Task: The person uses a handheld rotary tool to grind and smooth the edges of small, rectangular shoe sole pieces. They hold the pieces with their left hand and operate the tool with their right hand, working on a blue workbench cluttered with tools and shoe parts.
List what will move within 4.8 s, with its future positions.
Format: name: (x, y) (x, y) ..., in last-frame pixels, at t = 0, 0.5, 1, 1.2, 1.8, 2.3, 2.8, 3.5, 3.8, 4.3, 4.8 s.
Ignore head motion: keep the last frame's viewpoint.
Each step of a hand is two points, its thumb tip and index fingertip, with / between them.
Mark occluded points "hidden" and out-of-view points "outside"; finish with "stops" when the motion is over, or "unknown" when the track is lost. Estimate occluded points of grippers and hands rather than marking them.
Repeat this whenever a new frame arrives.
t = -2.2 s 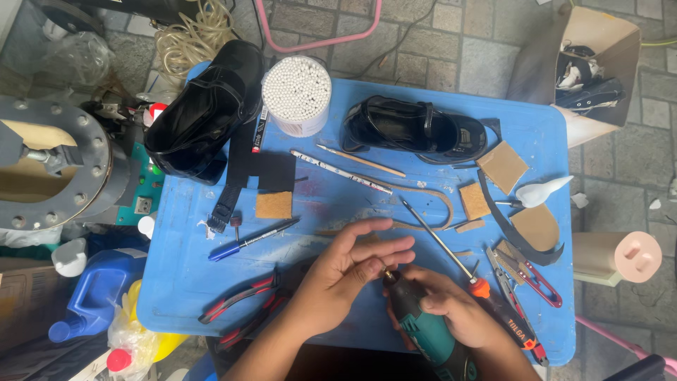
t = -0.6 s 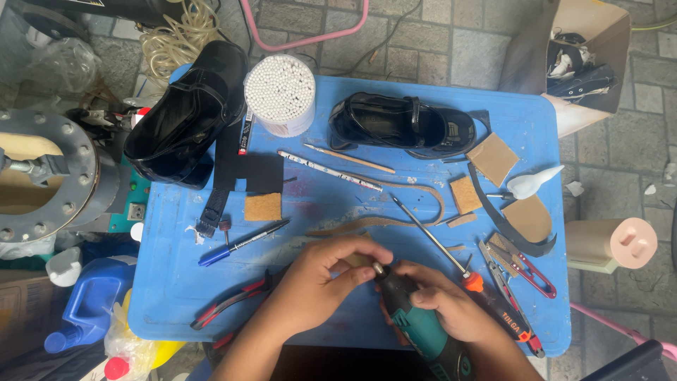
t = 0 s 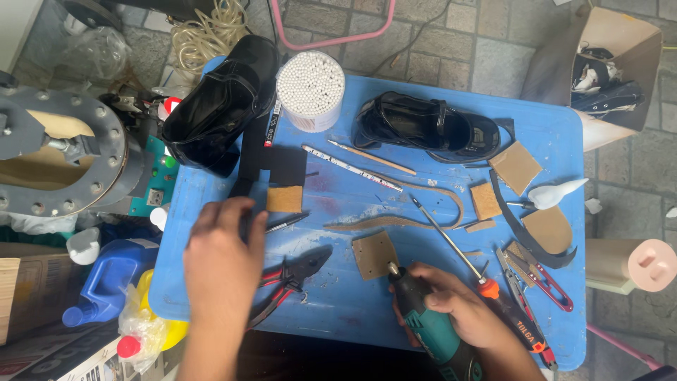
small sanding drum bit: hidden hidden (375, 240) (382, 246) hidden hidden hidden (384, 244) stops
left hand: (260, 214)/(248, 205) (358, 245)/(356, 224) (375, 251)/(370, 234) (379, 253)/(376, 236) (383, 254)/(380, 240) (384, 259)/(382, 245) (393, 260)/(376, 224) (385, 253)/(389, 228) (383, 253)/(392, 233) (389, 265)/(391, 224) (388, 254)/(398, 233)
right hand: (432, 296)/(397, 291) (431, 297)/(395, 289) (432, 293)/(399, 287) (432, 292)/(399, 285) (431, 292)/(398, 283) (431, 293)/(398, 284) (429, 287)/(397, 275) (432, 284)/(396, 277) stops

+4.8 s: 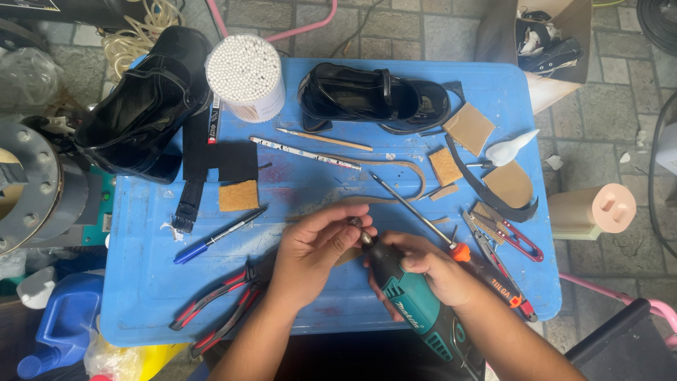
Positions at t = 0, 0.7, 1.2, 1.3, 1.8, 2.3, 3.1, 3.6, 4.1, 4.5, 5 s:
teal and black rotary tool: (414, 300) (416, 299) (415, 299) (415, 299) (415, 300) (415, 301) (415, 303) (411, 305) (416, 307) (419, 316) (394, 327)
small sanding drum bit: (355, 223) (356, 225) (355, 227) (355, 227) (356, 225) (354, 227) (353, 229) (352, 231) (353, 227) (354, 243) (327, 261)
red and black pliers: (235, 289) (235, 289) (235, 289) (235, 289) (235, 289) (235, 289) (235, 289) (235, 289) (235, 289) (252, 282) (257, 302)
left hand: (355, 234)/(363, 210) (370, 241)/(358, 192) (360, 247)/(355, 195) (357, 244)/(352, 195) (363, 244)/(362, 208) (363, 248)/(358, 205) (350, 237)/(361, 226) (364, 246)/(366, 242) (287, 271)/(270, 259) (257, 316)/(229, 316) (265, 343)/(243, 323)
right hand: (408, 259)/(371, 261) (409, 261)/(372, 261) (409, 262)/(369, 262) (410, 261)/(370, 262) (409, 261)/(371, 262) (409, 261)/(371, 260) (407, 265)/(368, 265) (408, 267)/(369, 267) (408, 268)/(372, 259) (412, 282)/(372, 278) (380, 314)/(361, 280)

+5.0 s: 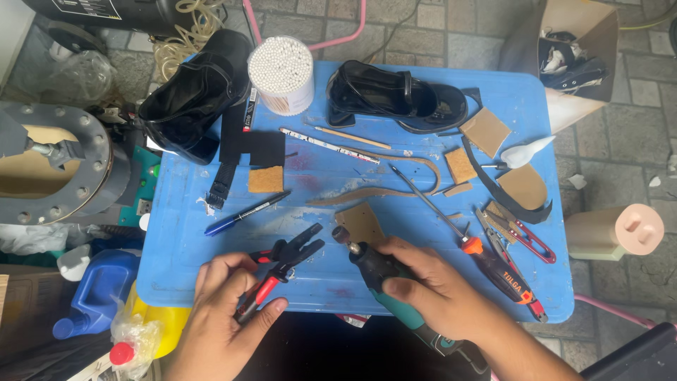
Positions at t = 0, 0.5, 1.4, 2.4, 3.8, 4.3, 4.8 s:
teal and black rotary tool: (401, 300) (385, 295) (378, 293) (386, 316) (381, 333) (383, 334) (390, 318)
small sanding drum bit: (341, 235) (320, 235) (316, 236) (320, 252) (320, 272) (322, 275) (331, 255)
red and black pliers: (275, 269) (284, 273) (279, 272) (287, 279) (291, 286) (291, 287) (291, 278)
left hand: (280, 306)/(261, 288) (281, 304)/(266, 298) (274, 302)/(265, 289) (280, 299)/(286, 250) (281, 290)/(303, 250) (282, 291)/(304, 251) (268, 307)/(280, 251)
right hand: (388, 285)/(371, 256) (363, 286)/(351, 255) (365, 285)/(350, 252) (382, 300)/(352, 273) (378, 301)/(337, 311) (376, 306)/(334, 304) (379, 315)/(347, 285)

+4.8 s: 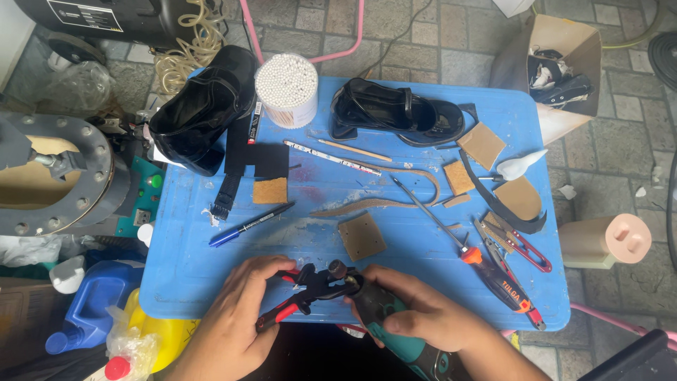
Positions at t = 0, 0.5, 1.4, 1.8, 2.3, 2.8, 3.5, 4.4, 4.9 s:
teal and black rotary tool: (397, 331) (416, 294) (435, 253) (446, 246) (453, 232) (458, 213) (466, 204) stops
small sanding drum bit: (337, 269) (393, 207) (431, 161) (460, 148) (435, 142) (433, 123) (499, 107) (500, 117) (499, 119)
red and black pliers: (298, 292) (262, 276) (206, 259) (176, 244) stops
long curved tan strip: (388, 203) (388, 203) (388, 203) (388, 203) (388, 203) (388, 203) (388, 203) (403, 187) (284, 156)
left hand: (273, 321)/(288, 264) (244, 316)/(244, 288) (183, 266)/(168, 248) (160, 261)/(155, 259) (359, 252)/(353, 225) (372, 253)/(377, 222) (455, 283)/(432, 244) (380, 190)/(375, 183) (248, 197)/(232, 194)
right hand: (386, 329)/(352, 299) (406, 294)/(390, 243) (449, 243)/(417, 208) (462, 231)/(432, 198) (457, 212)/(429, 182) (465, 190)/(424, 177) (493, 189)/(465, 158) (487, 179)/(468, 168) (483, 180)/(467, 169)

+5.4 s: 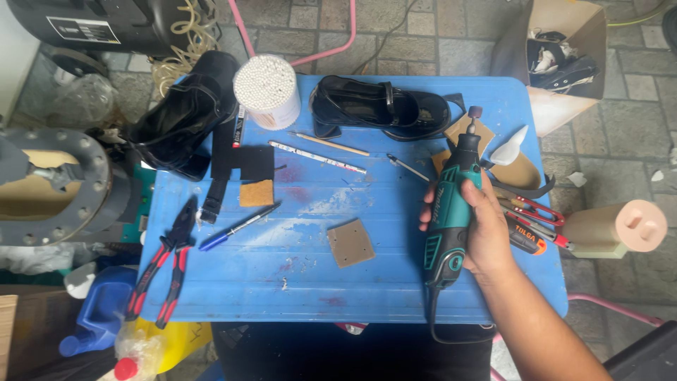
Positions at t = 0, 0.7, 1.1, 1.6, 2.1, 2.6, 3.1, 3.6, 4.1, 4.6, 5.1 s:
teal and black rotary tool: (453, 210) (439, 237) (468, 257) (443, 254) (437, 253) (431, 248) (431, 243) (425, 248) (427, 243) (418, 255) (427, 240)
small sanding drum bit: (475, 112) (406, 145) (416, 204) (395, 216) (384, 220) (379, 218) (380, 213) (373, 221) (376, 214) (364, 232) (374, 210)
tan square sole piece with holes: (350, 243) (350, 243) (359, 228) (366, 219) (362, 227) (362, 221) stops
left hand: (123, 304)/(110, 297) (333, 270)/(305, 232) (369, 248)/(366, 224) (356, 202)/(373, 208) (362, 226)/(372, 201) (362, 210)/(377, 198) (360, 205)/(374, 209) stops
right hand: (469, 182)/(451, 168) (439, 209)/(418, 195) (449, 274)/(446, 232) (429, 283)/(430, 227) (423, 278)/(420, 222) (418, 273)/(415, 216) (422, 266)/(418, 211) (418, 270)/(412, 218) (418, 265)/(418, 212) (414, 275)/(406, 228) (417, 259)/(416, 210)

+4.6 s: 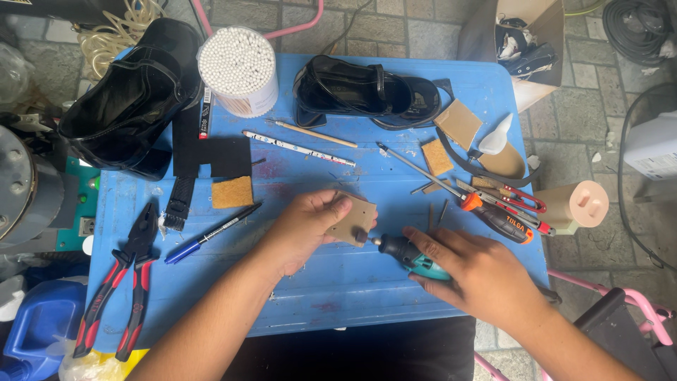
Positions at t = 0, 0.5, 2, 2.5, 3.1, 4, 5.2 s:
teal and black rotary tool: (421, 260) (432, 244) (426, 264) (440, 256) (446, 247) (444, 250) (421, 259)
small sanding drum bit: (361, 237) (372, 213) (364, 240) (381, 225) (387, 213) (384, 220) (360, 237)
tan square sole piece with holes: (352, 220) (351, 221) (345, 218) (214, 207) (276, 234) (345, 239) (345, 243)
orange rectangular sole piece: (233, 193) (233, 193) (233, 193) (236, 191) (306, 230) (367, 236) hidden
left hand: (349, 201)/(365, 208) (349, 203)/(361, 207) (345, 199)/(359, 200) (233, 217)/(227, 176) (294, 254)/(296, 216) (348, 272)/(355, 206) (337, 274)/(356, 220)
right hand: (417, 282)/(409, 231) (419, 264)/(420, 212) (416, 287)/(409, 233) (427, 283)/(425, 222) (430, 274)/(430, 215) (432, 278)/(430, 221) (415, 281)/(406, 230)

